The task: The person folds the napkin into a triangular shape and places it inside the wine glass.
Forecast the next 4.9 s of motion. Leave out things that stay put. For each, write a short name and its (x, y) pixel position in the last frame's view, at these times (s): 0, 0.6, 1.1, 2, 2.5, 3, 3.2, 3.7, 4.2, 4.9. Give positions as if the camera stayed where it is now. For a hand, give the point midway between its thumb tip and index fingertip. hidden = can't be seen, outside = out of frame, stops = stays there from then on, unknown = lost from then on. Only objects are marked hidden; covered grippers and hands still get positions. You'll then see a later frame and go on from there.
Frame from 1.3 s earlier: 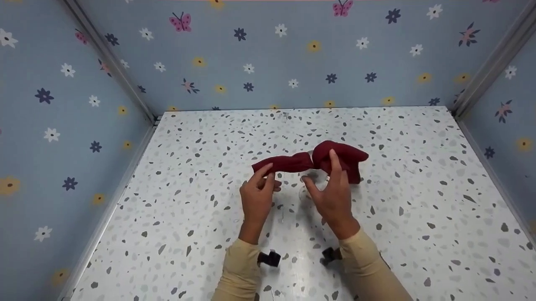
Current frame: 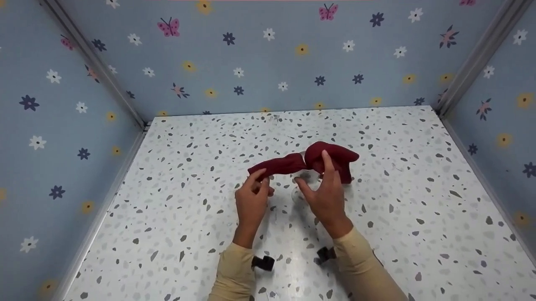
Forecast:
left hand: (261, 170) (261, 171) (264, 173) (272, 171) (275, 164) (278, 158) stops
right hand: (304, 163) (304, 163) (305, 163) (307, 162) (305, 162) (305, 163) (305, 163) (306, 161) (311, 153) (315, 154)

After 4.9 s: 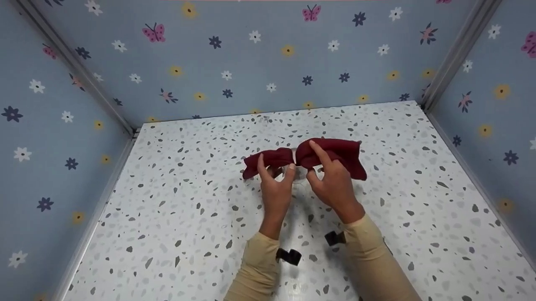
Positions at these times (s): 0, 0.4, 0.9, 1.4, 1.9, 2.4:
left hand: (271, 155) (270, 154) (274, 155) (269, 159) (256, 160) (248, 166)
right hand: (306, 152) (308, 155) (309, 157) (312, 158) (322, 157) (328, 162)

